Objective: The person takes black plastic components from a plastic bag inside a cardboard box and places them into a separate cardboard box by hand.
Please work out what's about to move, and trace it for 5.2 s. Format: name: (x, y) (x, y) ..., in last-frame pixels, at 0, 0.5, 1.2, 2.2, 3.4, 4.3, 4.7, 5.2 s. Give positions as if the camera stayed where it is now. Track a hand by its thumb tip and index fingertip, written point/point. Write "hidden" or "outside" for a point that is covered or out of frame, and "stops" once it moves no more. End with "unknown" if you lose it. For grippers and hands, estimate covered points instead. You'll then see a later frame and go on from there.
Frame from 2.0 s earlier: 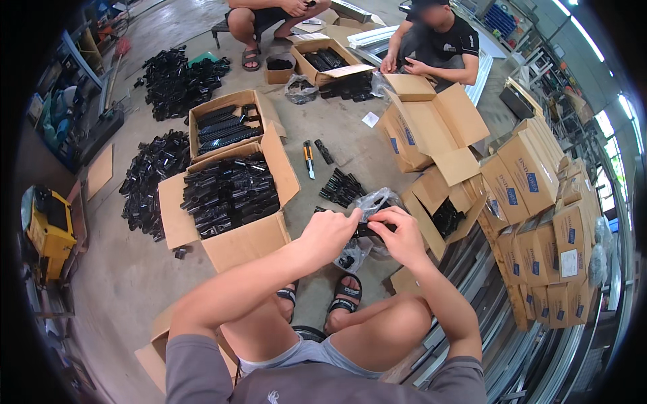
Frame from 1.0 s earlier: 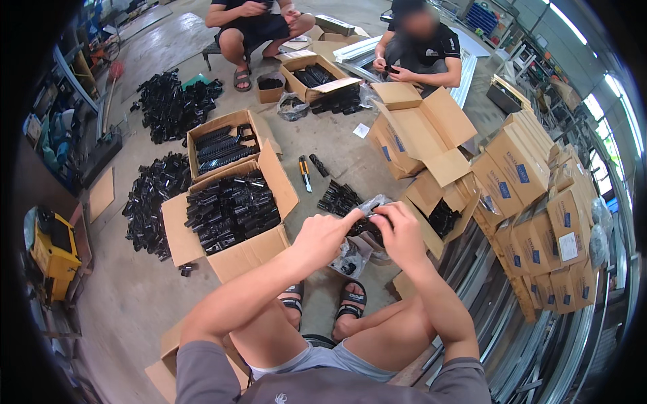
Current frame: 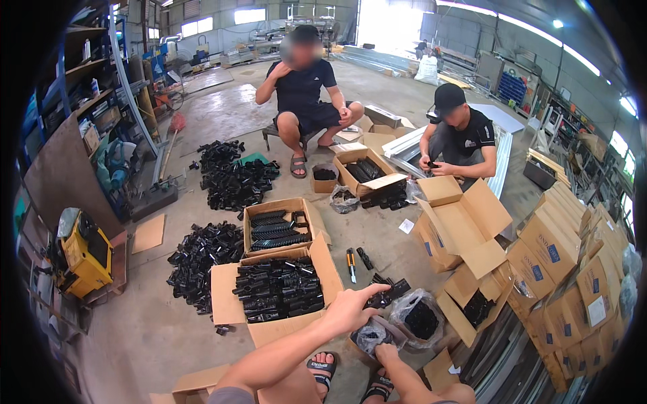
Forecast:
black tubular pipe joint: (388, 294) (387, 294) (390, 293) (404, 288) (410, 293) stops
left hand: (376, 312)/(386, 287) (376, 311)/(386, 285) (377, 311)/(388, 285) (396, 312)/(397, 283) (403, 316)/(403, 287) (402, 317)/(403, 288) stops
right hand: (380, 352)/(380, 352) (378, 351)/(378, 352) (384, 338)/(385, 338) (433, 294)/(429, 288) (421, 295)/(420, 292) (425, 298)/(424, 299) stops

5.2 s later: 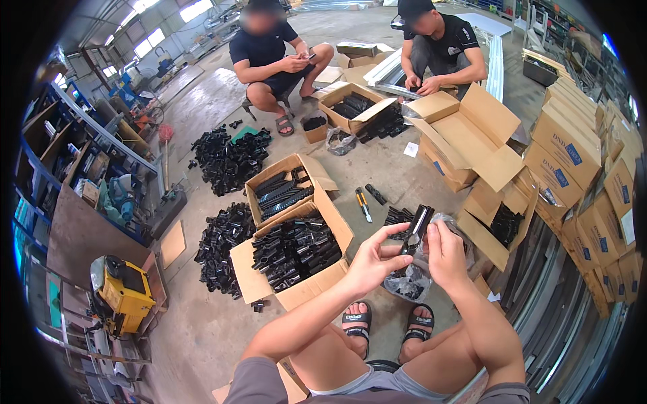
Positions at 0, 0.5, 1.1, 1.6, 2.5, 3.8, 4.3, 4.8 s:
black tubular pipe joint: (417, 230) (410, 230) (415, 241) (395, 255) (408, 260) (382, 251) (397, 261) (404, 255)
left hand: (409, 259)/(408, 226) (405, 259)/(403, 224) (404, 265)/(409, 231) (395, 244)/(402, 256) (405, 284)/(411, 261) (367, 267)/(374, 246) (387, 273)/(393, 252) (390, 276)/(402, 246)
right hand: (429, 229)/(429, 232) (426, 225)/(427, 222) (422, 246)/(425, 226) (401, 279)/(396, 271) (418, 247)/(414, 235) (442, 250)/(443, 247) (409, 258)/(413, 255) (433, 235)/(434, 229)

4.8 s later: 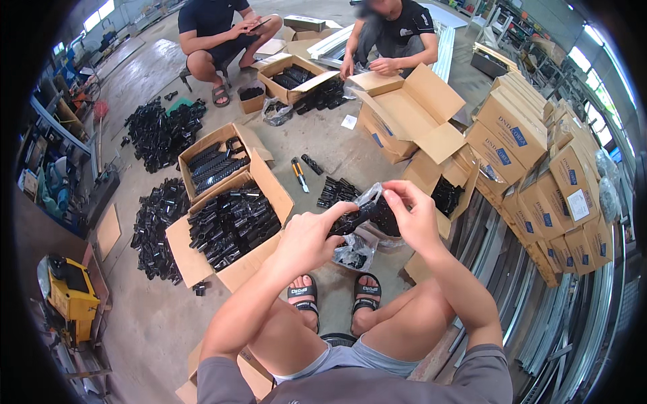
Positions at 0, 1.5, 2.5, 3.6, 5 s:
black tubular pipe joint: (354, 218) (362, 215) (287, 199) (286, 180) (371, 178)
left hand: (340, 241)/(352, 208) (358, 244)/(362, 200) (293, 237)/(272, 193) (292, 208)/(272, 170) (367, 217)/(356, 167)
right hand: (383, 196)/(383, 191) (377, 195)/(372, 188) (259, 252)/(255, 244) (322, 194)/(320, 191) (390, 173)/(391, 181)

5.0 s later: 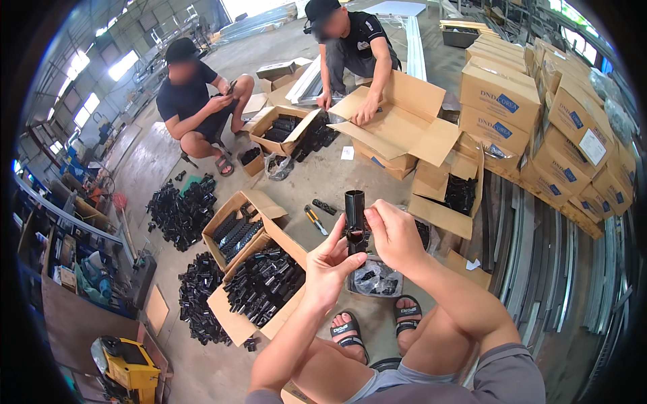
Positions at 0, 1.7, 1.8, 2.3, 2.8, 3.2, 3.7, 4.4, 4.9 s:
black tubular pipe joint: (355, 221) (340, 226) (359, 224) (263, 257) (262, 257) hidden hidden hidden hidden
left hand: (363, 258)/(340, 213) (350, 264)/(330, 221) (362, 260)/(344, 215) (260, 273)/(270, 251) (261, 275)/(267, 258) (256, 248)/(252, 242) (344, 254)/(342, 249) (350, 263)/(350, 260) (354, 263)/(355, 258)
right hand: (368, 212)/(374, 218) (354, 222)/(357, 219) (371, 213)/(374, 227) (406, 206)/(408, 228) (383, 222)/(383, 242) (388, 216)/(387, 234) (406, 225)/(404, 228) (356, 245)/(358, 242) (359, 244)/(360, 243)

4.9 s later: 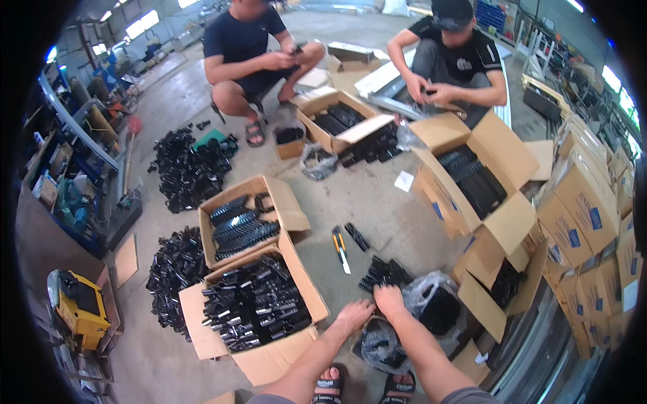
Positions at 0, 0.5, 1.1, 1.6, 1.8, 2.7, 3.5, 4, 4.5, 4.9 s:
black pipe joint half-shell: (368, 308) (364, 304) (420, 285) (436, 348) (435, 355) (436, 356) (435, 374) (394, 340) (381, 343) (383, 346)
black pipe joint half-shell: hidden (379, 295) (427, 349) (441, 363) (440, 367) (442, 366) (441, 383) (400, 345) (386, 348) (389, 351)
left hand: (366, 313)/(368, 308) (352, 317)/(349, 311) (402, 329)/(405, 304) (421, 379)/(432, 350) (425, 382)/(432, 351) (423, 385)/(431, 360) outside/(431, 383) (382, 373)/(383, 351) (371, 372)/(373, 350) (370, 372)/(371, 346)
right hand: (379, 294)/(380, 291) (398, 298)/(399, 287) (456, 329)/(460, 317) (466, 347)/(469, 323) (460, 352)/(462, 329) (463, 354)/(462, 337) (463, 376)/(465, 354) (454, 316)/(451, 314) (428, 312)/(432, 307) (432, 309)/(436, 307)

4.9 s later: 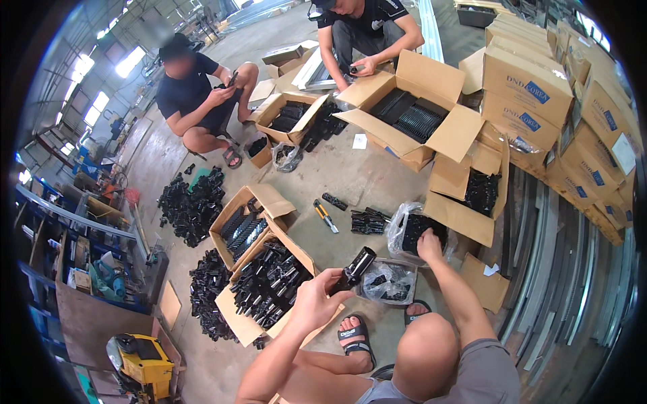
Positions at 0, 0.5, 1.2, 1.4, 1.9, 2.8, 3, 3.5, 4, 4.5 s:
black pipe joint half-shell: (354, 271) (367, 286) (365, 291) (368, 287) (344, 272) (317, 261) (325, 259) (337, 246) (362, 264) (372, 272)
black pipe joint half-shell: (357, 273) (370, 288) (368, 293) (370, 289) (347, 274) (321, 261) (329, 260) (341, 247) (367, 266) (377, 273)
left hand: (347, 294)/(341, 272) (358, 301)/(357, 270) (361, 305)/(359, 277) (359, 303)/(360, 274) (345, 295)/(344, 256) (309, 288)/(305, 240) (313, 287)/(310, 238) (341, 277)/(320, 232) (363, 297)/(351, 246) (376, 304)/(366, 254)
right hand: (422, 239)/(425, 235) (381, 277)/(381, 269) (375, 287)/(375, 279) (383, 273)/(383, 264) (403, 286)/(405, 281) (404, 294)/(402, 289) (402, 289)/(402, 286) (384, 221)/(379, 218) (379, 241)/(378, 228) (392, 246)/(393, 233)

